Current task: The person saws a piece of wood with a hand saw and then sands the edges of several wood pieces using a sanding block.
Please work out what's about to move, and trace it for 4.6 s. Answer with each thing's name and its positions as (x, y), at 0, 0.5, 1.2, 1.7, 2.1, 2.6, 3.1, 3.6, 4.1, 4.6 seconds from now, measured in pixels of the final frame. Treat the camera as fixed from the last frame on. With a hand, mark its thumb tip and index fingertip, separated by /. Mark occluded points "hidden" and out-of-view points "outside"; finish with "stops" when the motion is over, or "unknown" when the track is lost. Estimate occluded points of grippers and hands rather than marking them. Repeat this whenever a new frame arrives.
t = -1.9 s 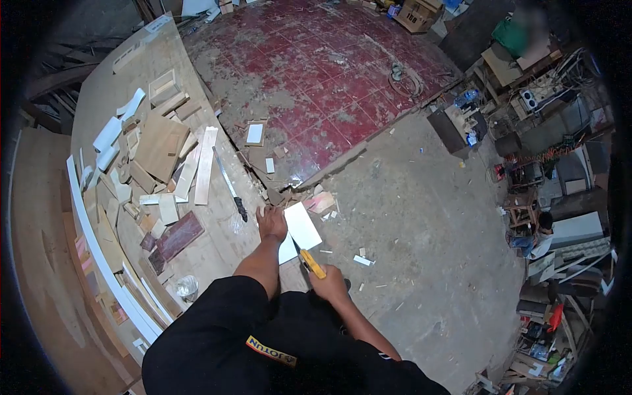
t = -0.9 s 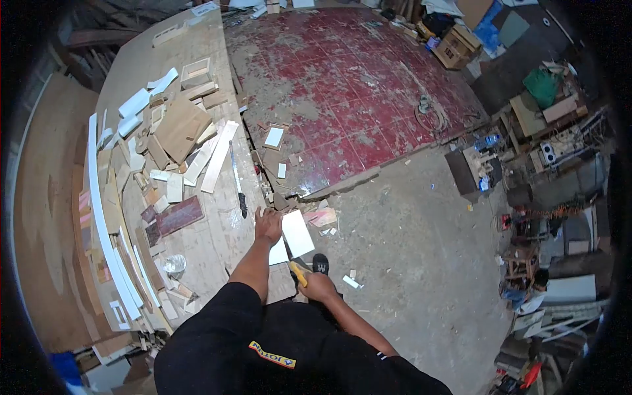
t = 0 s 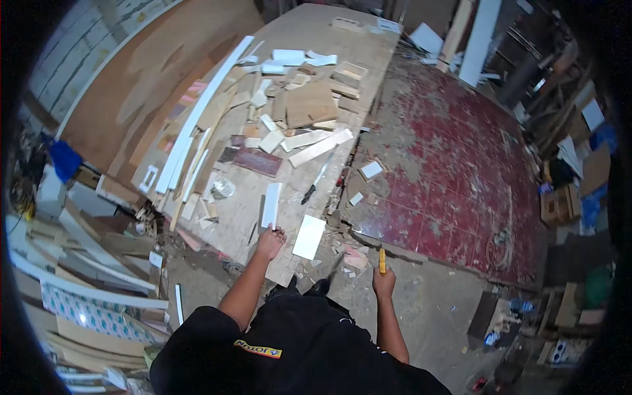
hand saw with yellow handle: (382, 252) (326, 207) (263, 212) (250, 197) stops
plywood piece with one bare face and one white face: (272, 205) (261, 200) (237, 217) (271, 219) (276, 229) (240, 240) (233, 230) (234, 208) (270, 199) (277, 208)
long metal file with black handle: (318, 180) (318, 180) (318, 180) (318, 180) (318, 180) (318, 180) (316, 175) (304, 168) (271, 207) (301, 202)
left hand: (269, 222)/(276, 229) (261, 223)/(266, 227) (240, 240)/(234, 247) (255, 230)/(260, 245) (266, 237)/(270, 229) (234, 249)/(235, 242) (221, 238)/(227, 236) (223, 214)/(229, 209) (258, 209)/(264, 199) (264, 217)/(270, 207)
right hand: (376, 266)/(380, 270) (320, 256)/(327, 244) (268, 252)/(272, 244) (276, 232)/(278, 228) (284, 244)/(285, 242) (309, 246)/(315, 241) (300, 199)/(306, 191) (298, 201)/(308, 190) (278, 225)/(285, 228) (344, 215)/(346, 216)

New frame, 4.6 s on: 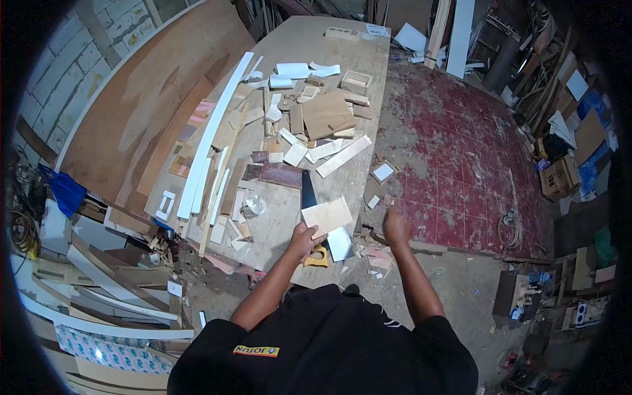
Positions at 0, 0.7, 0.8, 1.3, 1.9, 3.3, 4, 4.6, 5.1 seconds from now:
plywood piece with one bare face and one white face: (327, 216) (330, 214) (330, 214) (336, 210) (316, 201) (314, 198) (326, 198) (315, 211) (284, 231)
long metal file with black handle: (345, 207) (381, 199) (347, 213) (339, 198) (338, 189) (370, 174) (362, 186) (367, 186) (301, 215)
left hand: (316, 227)/(319, 217) (321, 226)/(321, 214) (322, 226)/(320, 212) (321, 220)/(321, 209) (307, 212)/(306, 199) (304, 217)/(301, 204) (313, 219)/(310, 207) (297, 222)/(296, 211) (266, 239)/(268, 232)
right hand: (390, 214)/(390, 215) (377, 221)/(378, 222) (358, 229)/(360, 230) (359, 223)/(361, 224) (364, 216)/(366, 216) (388, 204)/(389, 206) (364, 208)/(365, 207) (376, 218)/(378, 218) (319, 236)/(324, 225)

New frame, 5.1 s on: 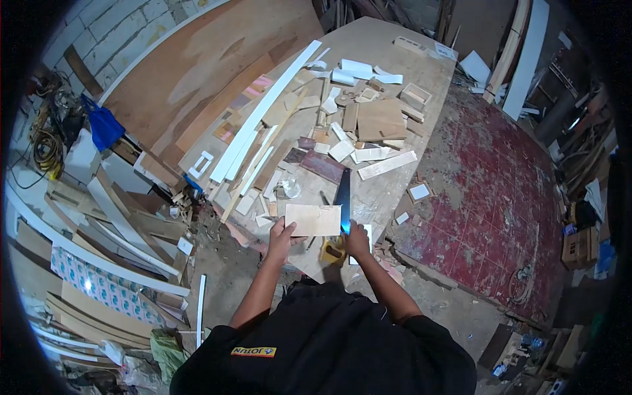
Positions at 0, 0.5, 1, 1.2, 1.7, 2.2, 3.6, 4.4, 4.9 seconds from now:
plywood piece with one bare face and one white face: (313, 220) (300, 220) (303, 207) (300, 205) (284, 207) (251, 212) (240, 191) (301, 235) (318, 241)
long metal file with black handle: (334, 209) (327, 206) (317, 208) stops
dark red sanding block: (323, 167) (323, 167) (323, 167) (323, 167) (323, 167) (323, 167) (316, 129) (331, 221) (354, 222)
left hand: (293, 222)/(297, 216) (290, 225)/(292, 216) (292, 212)/(296, 204) (288, 208)/(294, 201) (270, 209)/(275, 203) (239, 218)/(240, 212) (214, 199)/(238, 190) (285, 231)/(315, 230) (304, 235)/(332, 238)
right hand: (344, 235)/(351, 225) (323, 216)/(321, 208) (325, 199)/(327, 195) (324, 198)/(327, 195) (306, 200)/(307, 202) (310, 185)/(307, 187) (306, 135)/(318, 130) (330, 243)/(330, 211) (347, 239)/(356, 207)

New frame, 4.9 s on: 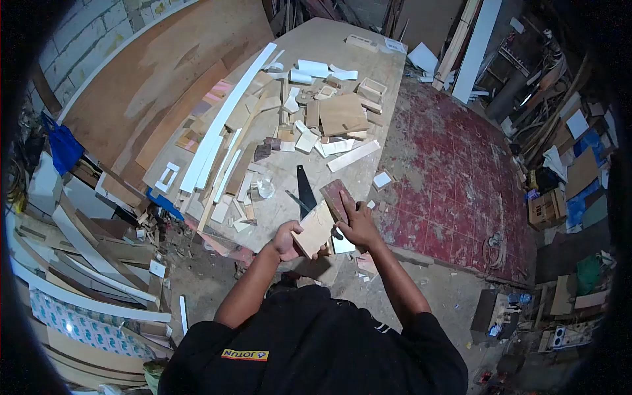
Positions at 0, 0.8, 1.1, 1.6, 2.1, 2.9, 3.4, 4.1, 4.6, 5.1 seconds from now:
plywood piece with one bare face and one white face: (314, 229) (316, 234) (315, 234) (317, 242) (323, 246) (319, 243) (294, 221) (272, 185) (275, 181) (284, 181)
dark red sanding block: (342, 207) (338, 239) (335, 236) (341, 237) (349, 228) (343, 231) (329, 209) (285, 195) (283, 210) (286, 204)
left hand: (300, 226)/(326, 225) (315, 230)/(332, 227) (313, 232)/(330, 229) (311, 234)/(332, 231) (312, 238)/(334, 236) (310, 232)/(328, 233) (286, 224)/(297, 223) (274, 200)/(261, 175) (272, 200)/(265, 165) (279, 199)/(272, 167)
right hand: (339, 224)/(343, 193) (333, 241)/(341, 209) (330, 243)/(340, 209) (338, 247)/(343, 209) (345, 239)/(347, 202) (343, 244)/(343, 210) (323, 213)/(336, 190) (296, 181)/(284, 189) (297, 186)/(281, 195) (299, 189)/(293, 191)

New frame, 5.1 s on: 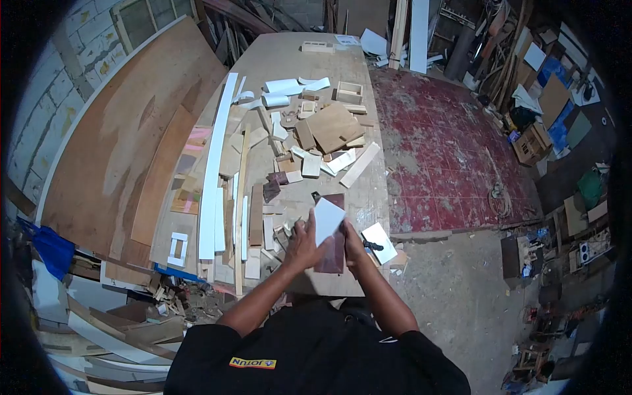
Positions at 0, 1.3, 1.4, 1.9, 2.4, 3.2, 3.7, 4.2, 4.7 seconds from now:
plywood piece with one bare face and one white face: (327, 220) (329, 209) (333, 216) (337, 225) (314, 240) (302, 234) (303, 242) (311, 257) (303, 249)
dark red sanding block: (332, 240) (337, 230) (351, 211) (356, 206) (390, 195) (346, 248) (326, 266) (324, 277) (324, 277)
left hand: (329, 239)/(309, 209) (339, 219)/(307, 206) (341, 227)/(309, 210) (342, 240)/(317, 215) (312, 242)/(303, 229) (286, 234)/(307, 231) (291, 242)/(297, 236) (302, 247)/(306, 240) (290, 248)/(295, 242)
right hand: (342, 222)/(332, 224) (344, 229)/(333, 219) (356, 215)/(341, 211) (364, 208)/(342, 208) (404, 191)/(388, 185) (351, 241)/(350, 243) (330, 256)/(337, 243) (315, 249)/(313, 244) (349, 229)/(346, 235)

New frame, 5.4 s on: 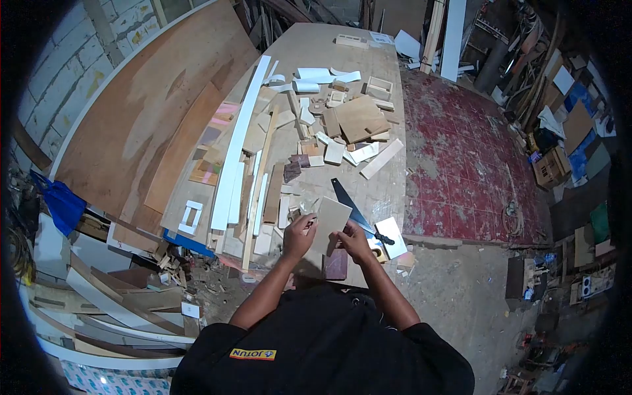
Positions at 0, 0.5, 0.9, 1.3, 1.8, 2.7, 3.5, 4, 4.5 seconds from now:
right hand: (334, 231)/(333, 223) (333, 231)/(332, 219) (330, 230)/(328, 220) (339, 223)/(340, 216) (343, 223)/(343, 215) (343, 224)/(343, 217) (334, 230)/(335, 223) stops

